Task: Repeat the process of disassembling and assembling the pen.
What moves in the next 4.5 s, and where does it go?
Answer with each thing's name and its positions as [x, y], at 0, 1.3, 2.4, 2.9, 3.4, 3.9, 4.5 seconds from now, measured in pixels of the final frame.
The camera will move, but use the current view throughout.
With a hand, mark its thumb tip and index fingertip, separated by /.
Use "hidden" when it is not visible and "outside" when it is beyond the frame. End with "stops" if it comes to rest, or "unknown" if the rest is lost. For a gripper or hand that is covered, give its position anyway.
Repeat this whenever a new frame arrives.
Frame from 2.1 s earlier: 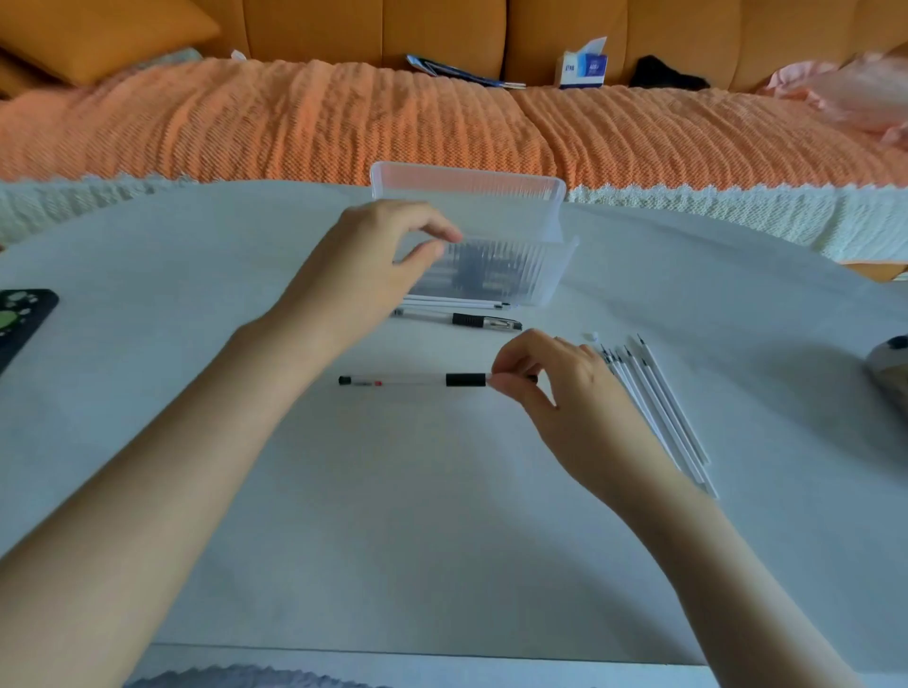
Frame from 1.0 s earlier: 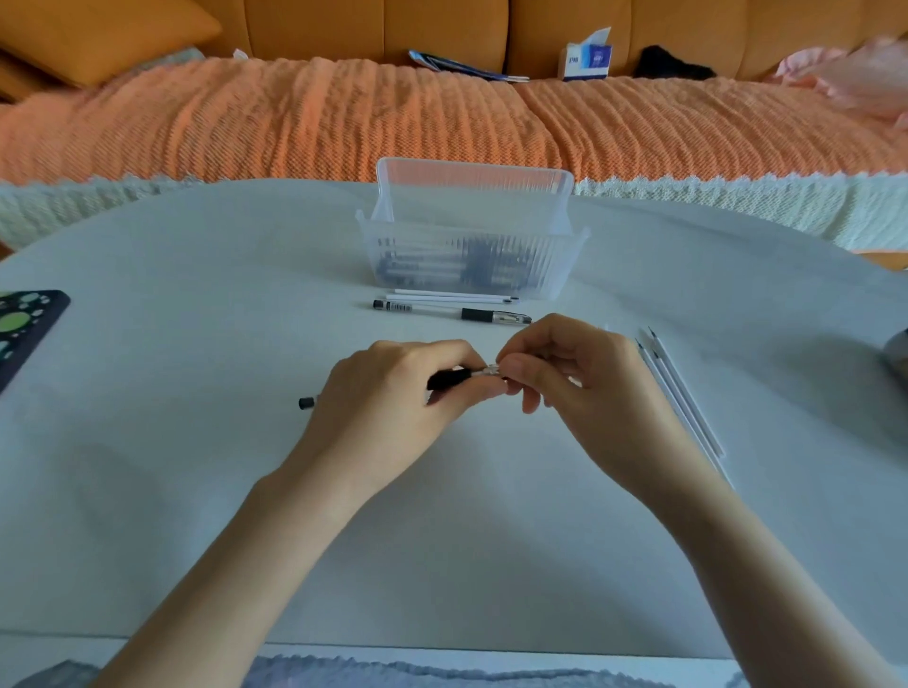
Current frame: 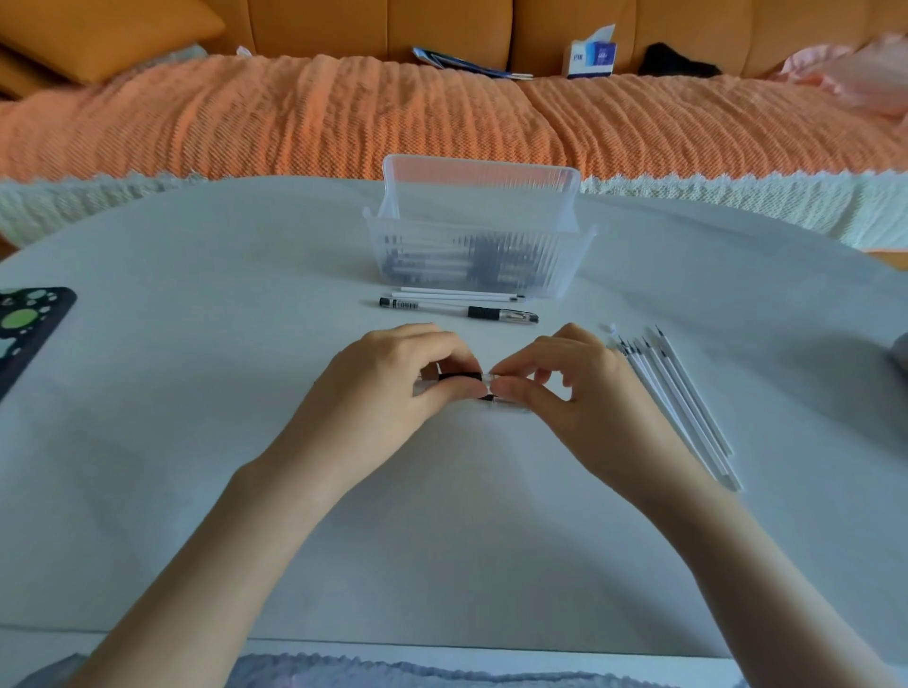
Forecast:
clear pen with black grip: [418, 377] [408, 371] [409, 364] [408, 369] [409, 363] [405, 362] [390, 353]
silver cone pen tip: [495, 377] [509, 375] [531, 367] stops
thin white pen refill: hidden [485, 362] [554, 320] [667, 388] hidden hidden hidden
thin white pen refill: [457, 296] [457, 296] [457, 296] [457, 296] [457, 296] [457, 296] [471, 282]
left hand: [488, 388]/[481, 380] [466, 375]/[458, 368] [463, 371]/[455, 364] [465, 373]/[456, 370] [464, 366]/[455, 361] [461, 365]/[449, 362] [442, 354]/[433, 351]
right hand: [491, 379]/[482, 383] [505, 379]/[501, 379] [636, 280]/[627, 287] [635, 326]/[626, 334] [581, 317]/[561, 310] [534, 291]/[513, 288] [548, 288]/[542, 293]

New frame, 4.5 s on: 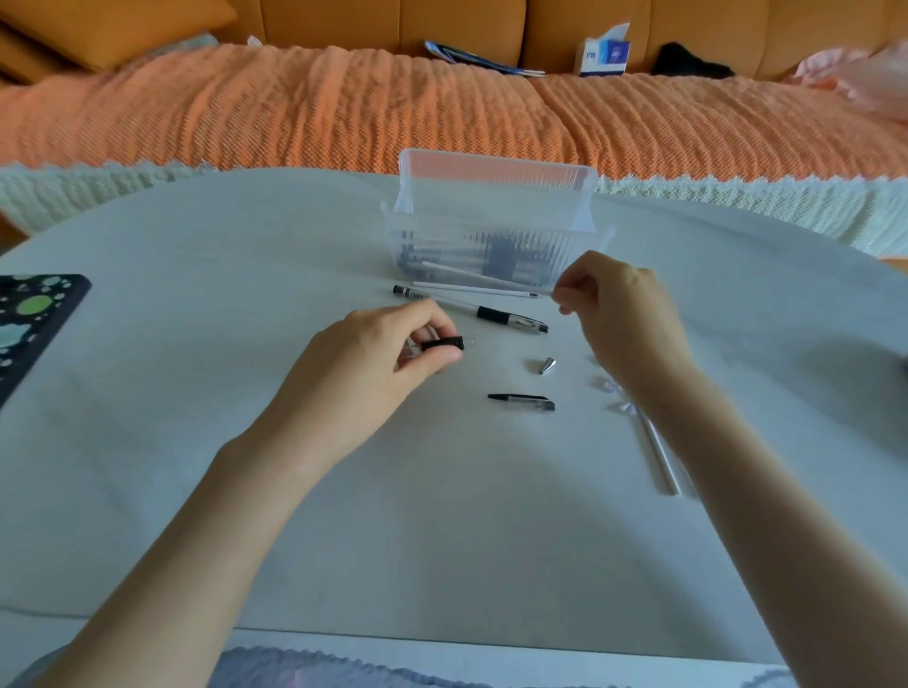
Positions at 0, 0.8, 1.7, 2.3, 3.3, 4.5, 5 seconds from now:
clear pen with black grip: [407, 349] [387, 325] [386, 325] [387, 349] [408, 382] [396, 375] [393, 373]
thin white pen refill: [490, 279] [517, 327] [520, 329] [497, 355] [441, 379] hidden hidden
left hand: [460, 351]/[451, 348] [417, 317]/[420, 321] [422, 322]/[423, 319] [444, 362]/[439, 352] [491, 374]/[487, 383] [468, 372]/[472, 368] [464, 370]/[473, 365]
right hand: [564, 287]/[558, 292] [593, 351]/[591, 355] [594, 353]/[592, 357] [571, 359]/[567, 362] [518, 377]/[512, 382] [532, 350]/[560, 358] [535, 353]/[548, 354]

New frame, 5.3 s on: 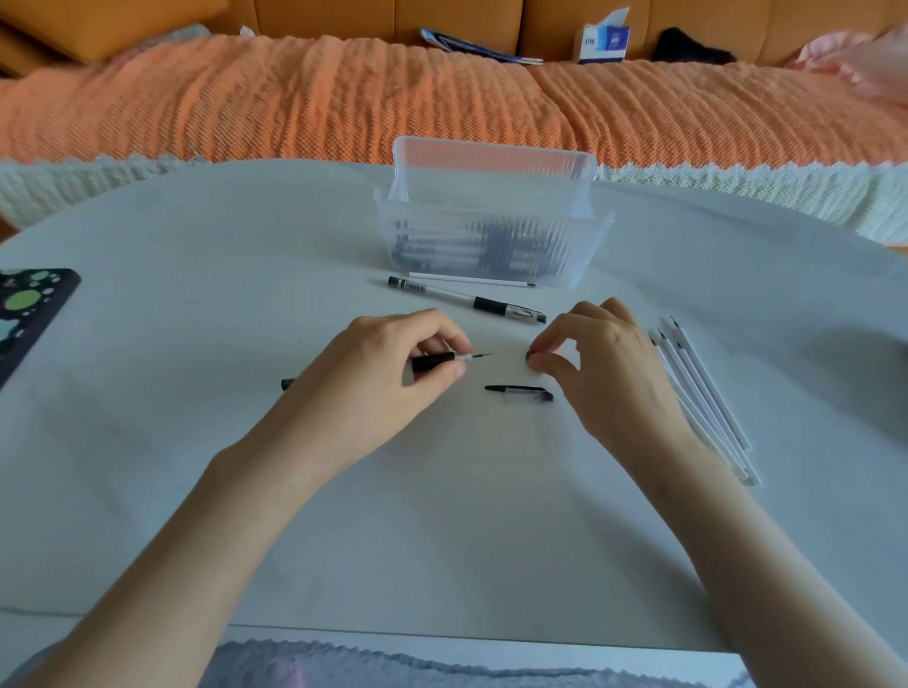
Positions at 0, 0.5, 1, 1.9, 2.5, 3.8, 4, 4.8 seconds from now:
clear pen with black grip: [396, 366] [397, 368] [404, 370] [412, 373] [413, 366] [400, 340] [400, 345] [413, 351]
clear pen cap with black clip: [522, 392] [522, 392] [522, 392] [522, 392] [522, 392] [518, 383] [525, 357] [514, 355]
silver cone pen tip: [532, 357] [503, 356] [496, 361] [488, 368] [492, 358] [490, 333] [490, 344] [501, 354]
left hand: [464, 365]/[467, 357] [465, 369]/[466, 359] [470, 371]/[473, 361] [485, 380]/[475, 358] [488, 375]/[477, 356] [446, 347]/[444, 332] [449, 356]/[450, 339] [462, 363]/[463, 350]
right hand: [533, 350]/[532, 347] [500, 360]/[502, 358] [492, 361]/[494, 361] [486, 363]/[488, 378] [485, 347]/[489, 357] [509, 390]/[513, 379] [526, 353]/[519, 360] [514, 354]/[505, 358]

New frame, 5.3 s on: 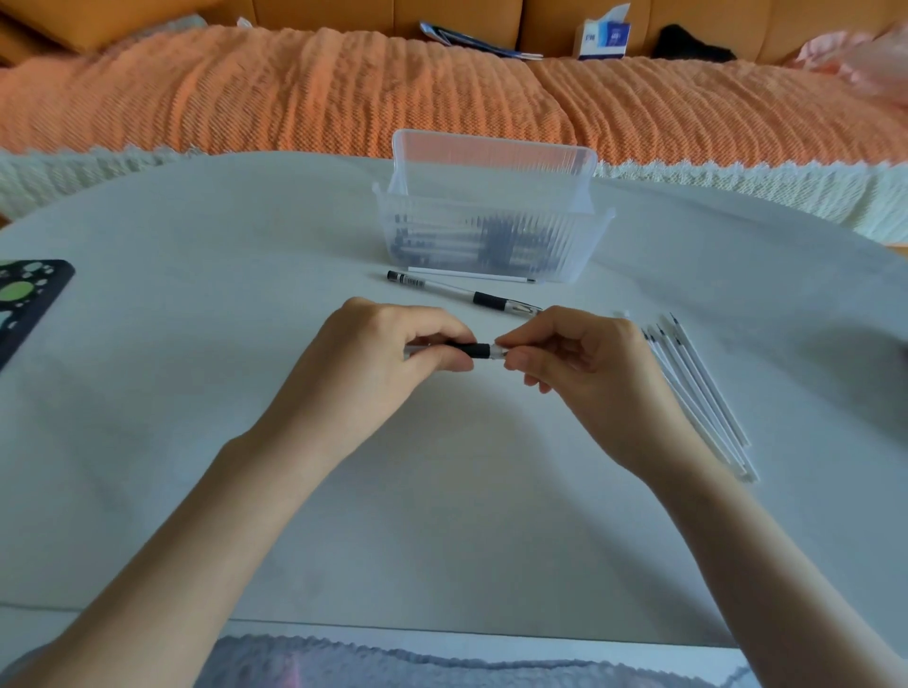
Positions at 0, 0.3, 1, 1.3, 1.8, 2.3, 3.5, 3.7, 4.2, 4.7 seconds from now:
clear pen with black grip: [423, 349] [421, 337] [412, 307] [419, 291] [472, 173] hidden hidden hidden hidden hidden
clear pen with black grip: [463, 294] [463, 294] [471, 318] [470, 344] [465, 346] [477, 320] [442, 373] [440, 373] [446, 372] [416, 370]
clear pen cap with black clip: [511, 352] [507, 335] [492, 302] [503, 284] [521, 181] hidden hidden hidden hidden hidden
clear pen cap with black clip: [522, 308] [522, 308] [521, 335] [537, 347] [547, 342] [557, 322] [540, 355] [539, 354] [538, 352] [548, 356]
left hand: [465, 362]/[475, 351] [464, 349]/[468, 339] [444, 313]/[450, 299] [448, 297]/[464, 284] [479, 182]/[494, 172] [524, 203]/[531, 207] [525, 360]/[500, 367] [523, 361]/[498, 368] [517, 356]/[502, 375] [506, 373]/[489, 352]
right hand: [508, 357]/[496, 350] [507, 330]/[490, 327] [518, 338]/[517, 329] [534, 344]/[528, 343] [534, 338]/[528, 339] [547, 318]/[537, 318] [524, 365]/[511, 367] [521, 363]/[510, 366] [523, 362]/[513, 365] [540, 358]/[535, 353]

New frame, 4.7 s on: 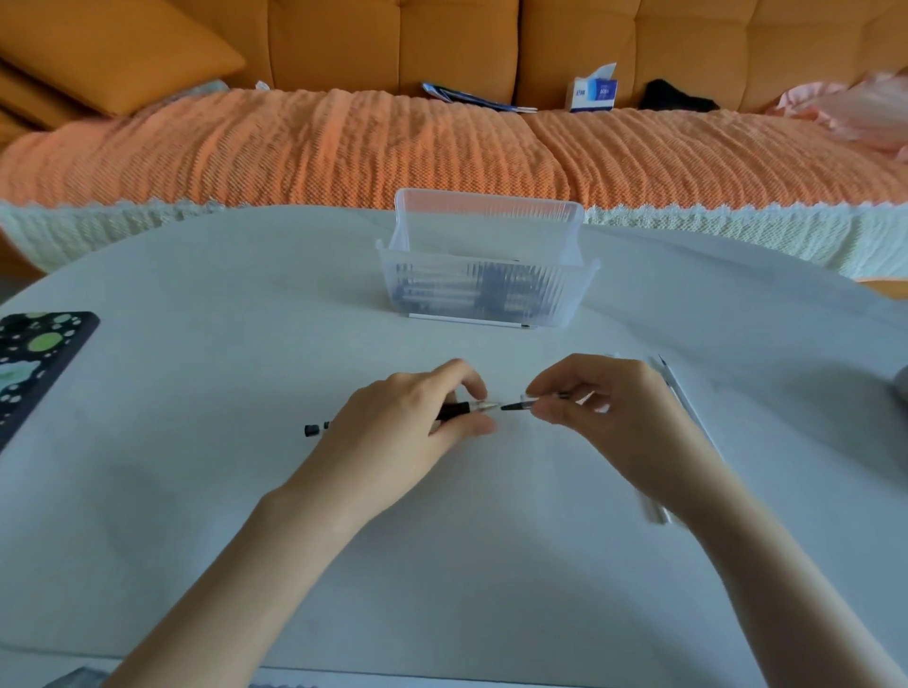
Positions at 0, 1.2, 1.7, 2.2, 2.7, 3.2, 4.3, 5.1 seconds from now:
clear pen with black grip: [414, 416] [437, 407] [437, 403] [442, 397] [433, 390] [434, 389] [430, 401] [425, 392]
clear pen cap with black clip: [538, 401] [518, 432] stops
silver cone pen tip: [490, 406] [512, 403] [513, 398] [521, 391] [538, 381] [518, 419] stops
thin white pen refill: hidden hidden hidden hidden [503, 377] [508, 359] [661, 429] hidden
left hand: [499, 418]/[483, 397] [486, 425]/[476, 394] [488, 413]/[469, 397] [483, 403]/[474, 398] [457, 383]/[451, 395] [471, 385]/[459, 385] [475, 396]/[466, 397] [469, 388]/[457, 389]
right hand: [531, 403]/[525, 398] [506, 407]/[505, 403] [509, 404]/[508, 397] [516, 397]/[517, 389] [535, 385]/[534, 384] [513, 378]/[509, 379] [627, 360]/[625, 370] [524, 322]/[522, 313]

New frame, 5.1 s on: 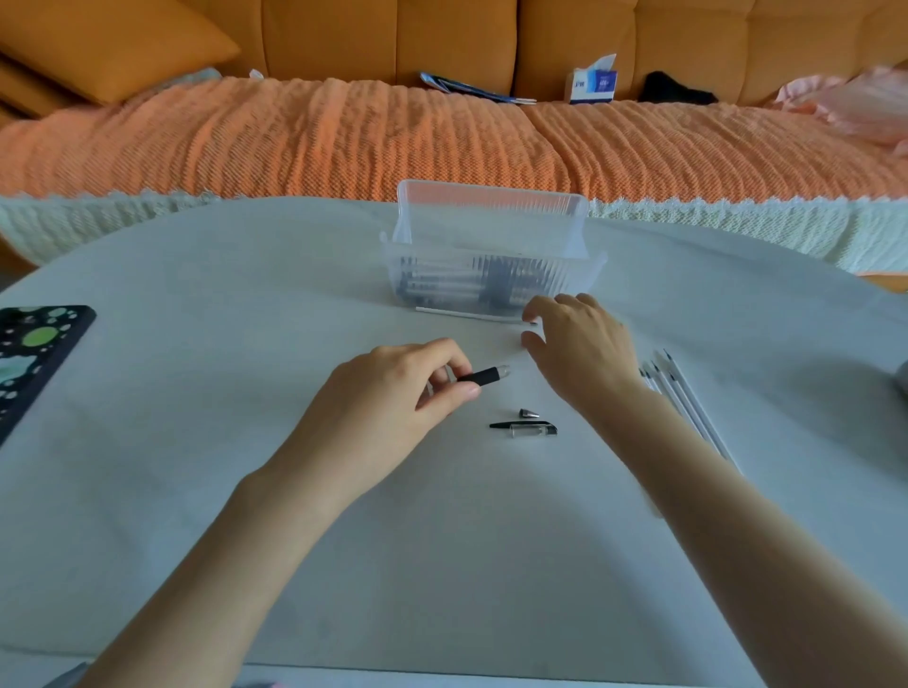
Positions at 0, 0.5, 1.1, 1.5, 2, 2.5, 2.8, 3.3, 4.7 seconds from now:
clear pen with black grip: [433, 387] [410, 373] [392, 362] [389, 363] [410, 376] [433, 392] [424, 407] [411, 407] [404, 400]
thin white pen refill: [477, 315] [509, 331] [536, 339] [535, 343] [501, 377] [455, 391] [443, 405] hidden hidden
left hand: [478, 383]/[465, 384] [454, 362]/[442, 365] [427, 350]/[418, 350] [427, 351]/[418, 349] [453, 384]/[447, 374] [476, 398]/[470, 388] [508, 416]/[496, 394] [495, 388]/[483, 396] [471, 396]/[474, 391]
right hand: [529, 316]/[527, 307] [579, 343]/[579, 349] [604, 354]/[607, 358] [604, 358]/[604, 359] [559, 377]/[561, 382] [532, 379]/[524, 396] [513, 390]/[510, 402] [538, 385]/[533, 392] [525, 407]/[519, 402]

